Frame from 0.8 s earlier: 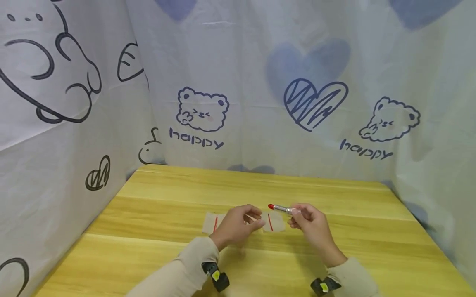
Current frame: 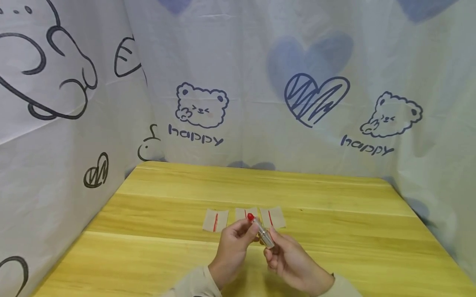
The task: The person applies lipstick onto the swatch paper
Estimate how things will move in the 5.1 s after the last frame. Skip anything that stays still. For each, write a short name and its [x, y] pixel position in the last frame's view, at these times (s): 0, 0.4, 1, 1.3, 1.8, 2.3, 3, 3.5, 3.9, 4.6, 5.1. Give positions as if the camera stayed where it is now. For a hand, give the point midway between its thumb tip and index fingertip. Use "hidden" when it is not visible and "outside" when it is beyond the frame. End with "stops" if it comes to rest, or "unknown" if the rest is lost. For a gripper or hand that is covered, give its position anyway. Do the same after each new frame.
silver tube of red lipstick: [263, 233] [262, 233] [262, 227] [264, 228] [267, 226] [271, 226] [272, 226] [266, 234] [267, 237] [266, 241] [265, 242]
clear plastic lipstick cap: hidden hidden hidden hidden hidden [240, 247] [241, 245] [244, 239] [244, 238] [253, 241] [255, 240]
left hand: [258, 219] [256, 216] [253, 212] [254, 211] [255, 213] [241, 224] [239, 244] [245, 239] [247, 235] [255, 238] [256, 235]
right hand: [263, 229] [262, 229] [264, 222] [264, 223] [266, 226] [273, 226] [274, 226] [266, 231] [266, 234] [264, 236] [260, 238]

